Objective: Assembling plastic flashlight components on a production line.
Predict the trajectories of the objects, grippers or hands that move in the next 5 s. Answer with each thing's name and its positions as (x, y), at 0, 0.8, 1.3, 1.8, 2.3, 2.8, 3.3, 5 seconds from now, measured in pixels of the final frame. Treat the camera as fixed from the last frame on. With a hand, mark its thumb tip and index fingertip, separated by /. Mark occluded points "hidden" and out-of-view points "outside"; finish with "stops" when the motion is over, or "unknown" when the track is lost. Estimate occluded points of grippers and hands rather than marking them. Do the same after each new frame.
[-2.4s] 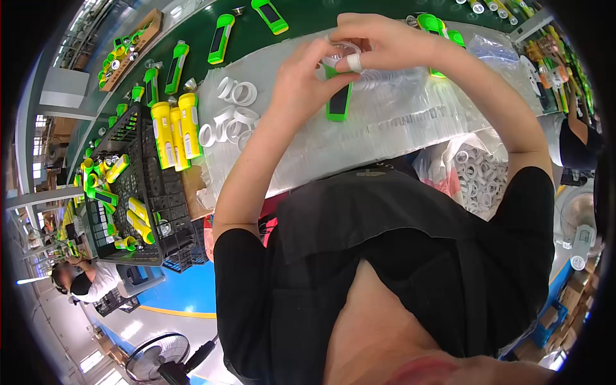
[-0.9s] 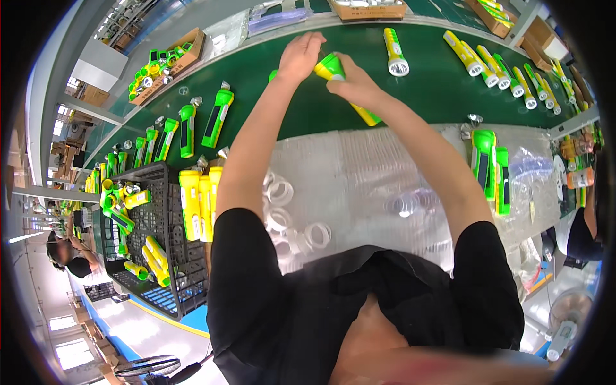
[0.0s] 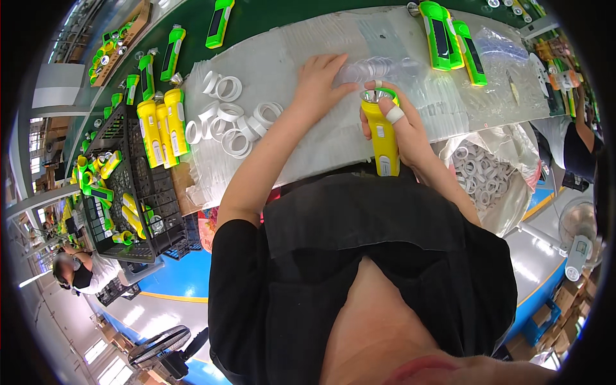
green and yellow flashlight: (382, 133) (350, 137) (319, 84) (321, 88) (335, 88) (341, 88) stops
white plastic ring: (269, 114) (269, 114) (258, 85) (296, 55) (337, 55) (346, 46) (342, 52) (348, 49)
left hand: (349, 78)/(343, 51) (337, 110)/(347, 87) (271, 104)/(257, 95) (306, 84)/(300, 61) (351, 84)/(334, 55) (355, 75)/(340, 50) (361, 75)/(343, 50) (360, 76)/(345, 51)
right hand: (382, 94)/(363, 84) (338, 97)/(328, 85) (302, 66)/(293, 47) (305, 70)/(292, 49) (355, 59)/(331, 32) (342, 60)/(366, 31) (355, 79)/(340, 28) (348, 67)/(363, 36)

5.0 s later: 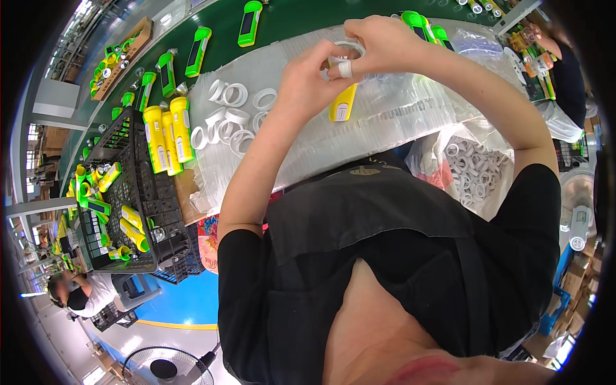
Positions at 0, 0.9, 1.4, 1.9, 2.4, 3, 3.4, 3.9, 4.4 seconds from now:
green and yellow flashlight: (344, 91) (347, 93) (344, 92) (350, 93) (345, 91) (341, 62) (335, 50) (335, 51) (332, 89)
white plastic ring: (347, 53) (355, 61) (346, 51) (354, 57) (346, 53) (355, 35) (354, 35) (342, 11) (314, 49)
left hand: (358, 77)/(345, 55) (362, 82)/(351, 58) (360, 77)/(342, 55) (364, 76)/(346, 53) (359, 75)/(344, 53) (346, 88)/(342, 63) (336, 68)/(325, 44) (359, 67)/(327, 45) (286, 33)/(333, 27)
right hand: (347, 70)/(358, 44) (357, 71)/(358, 47) (347, 62)/(365, 41) (349, 57)/(362, 38) (349, 62)/(359, 42) (350, 40)/(342, 31) (357, 10)/(341, 20) (363, 28)/(336, 28) (332, 98)/(312, 108)

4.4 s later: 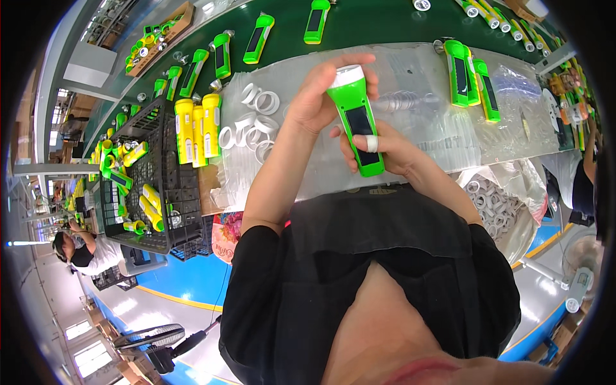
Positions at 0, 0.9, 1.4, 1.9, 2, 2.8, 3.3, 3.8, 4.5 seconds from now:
green and yellow flashlight: (358, 121) (376, 114) (371, 123) (376, 174) (370, 148) (381, 111) (394, 7) outside hidden
green and yellow flashlight: (317, 20) (317, 20) (317, 20) (317, 20) (317, 20) (317, 20) (317, 20) (364, 13) (381, 166)
white plastic ring: (346, 76) (369, 96) (364, 107) (366, 154) (356, 112) (370, 65) (393, 11) (385, 6) hidden
left hand: (318, 58)/(370, 52) (385, 102)/(378, 81) (367, 102)/(376, 87) (373, 174)/(397, 141) (366, 122)/(391, 108) (387, 91)/(354, 53) (337, 34)/(315, 19) (367, 48)/(354, 36) (361, 120)/(373, 117)
right hand: (357, 129)/(338, 132) (352, 126)/(360, 97) (350, 134)/(356, 103) (367, 207)/(362, 194) (367, 188)/(357, 178) (402, 100)/(361, 112) (392, 10)/outside (370, 16)/(373, 24) (363, 138)/(349, 130)

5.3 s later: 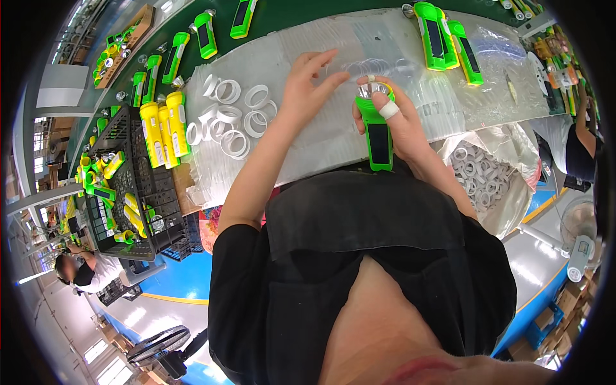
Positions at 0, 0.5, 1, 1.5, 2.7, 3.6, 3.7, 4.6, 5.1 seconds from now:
green and yellow flashlight: (376, 130) (312, 142) (276, 90) (287, 86) (320, 87) (330, 82) (332, 77) outside outside
green and yellow flashlight: (244, 16) (244, 16) (244, 16) (244, 16) (244, 16) (244, 16) (244, 16) (244, 16) outside
white plastic ring: (257, 96) (257, 96) (263, 80) (273, 58) (319, 46) (337, 43) (343, 44) outside outside
left hand: (344, 81)/(336, 54) (309, 117)/(327, 92) (276, 90)/(261, 63) (281, 78)/(268, 62) (335, 75)/(314, 52) (346, 73)/(329, 44) (346, 85)/(317, 21) outside outside
right hand: (376, 88)/(356, 80) (314, 118)/(306, 109) (290, 64)/(283, 47) (282, 73)/(276, 52) (310, 67)/(342, 30) (323, 51)/(341, 33) (329, 51)/(345, 30) outside outside

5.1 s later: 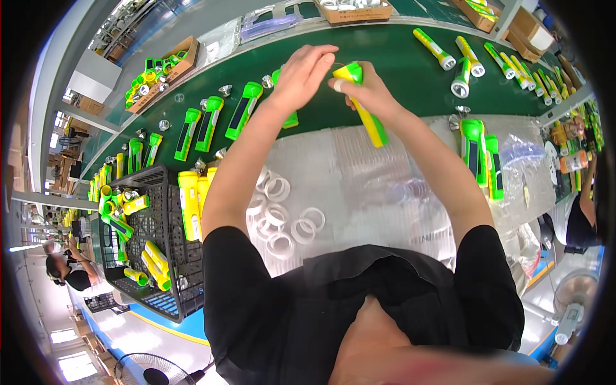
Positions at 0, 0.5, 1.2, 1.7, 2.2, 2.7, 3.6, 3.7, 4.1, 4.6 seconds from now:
green and yellow flashlight: (364, 104) (385, 253) (415, 254) (391, 266) (372, 226) (361, 218) (377, 228) (378, 227) (378, 220) (381, 218)
white plastic ring: hidden hidden (315, 226) (315, 226) (330, 214) (350, 198) (385, 197) (387, 195) (390, 178) (395, 176)
left hand: (330, 59)/(334, 53) (376, 221)/(384, 210) (389, 192)/(388, 167) (375, 243)/(390, 221) (331, 220)/(319, 182) (352, 206)/(337, 191) (393, 212)/(382, 188) (393, 210)/(385, 187) (392, 200)/(386, 178) (398, 198)/(388, 179)
right hand: (330, 84)/(349, 70) (372, 237)/(361, 218) (420, 226)/(406, 211) (380, 240)/(368, 223) (370, 200)/(355, 174) (350, 190)/(342, 167) (398, 199)/(383, 178) (396, 198)/(388, 176) (382, 184)/(406, 157) (391, 175)/(414, 153)

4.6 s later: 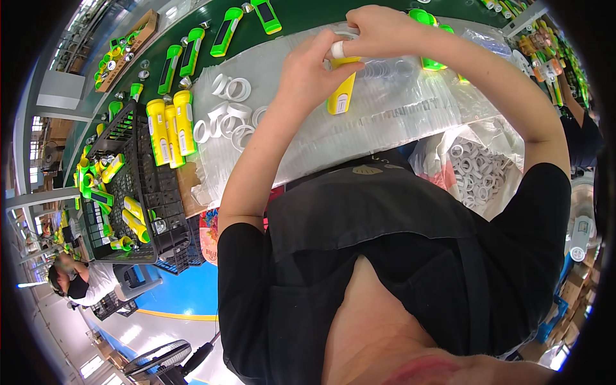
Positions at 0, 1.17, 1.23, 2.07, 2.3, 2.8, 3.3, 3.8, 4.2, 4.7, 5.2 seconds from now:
green and yellow flashlight: (343, 82) (346, 81) (348, 89) outside outside hidden hidden hidden hidden hidden hidden
green and yellow flashlight: (267, 14) (267, 14) (267, 14) (301, 4) (339, 36) (357, 110) (394, 107) (384, 109) (339, 118) (320, 81) (324, 79)
white plastic ring: (346, 40) (374, 51) (375, 50) outside outside hidden hidden hidden hidden hidden hidden
white plastic ring: hidden hidden (264, 117) (264, 117) (264, 117) (264, 117) (264, 117) (264, 117) (264, 117) (268, 114) (301, 51)
left hand: (357, 65)/(341, 45) (364, 111)/(358, 64) (368, 130)/(378, 104) (316, 20)/outside (321, 38)/(302, 28) (331, 63)/(347, 62) (364, 69)/(357, 49) (354, 88)/(362, 70) (329, 96)/(343, 78) (272, 122)/(281, 92) (313, 75)/(303, 60)
right hand: (345, 46)/(365, 30) (356, 56)/(362, 35) (365, 58)/(361, 35) outside (335, 14)/(327, 21) (335, 92)/(321, 88) (386, 74)/(365, 73) (366, 90)/(350, 86) (327, 92)/(317, 98) (312, 67)/(303, 53) (315, 56)/(298, 49)

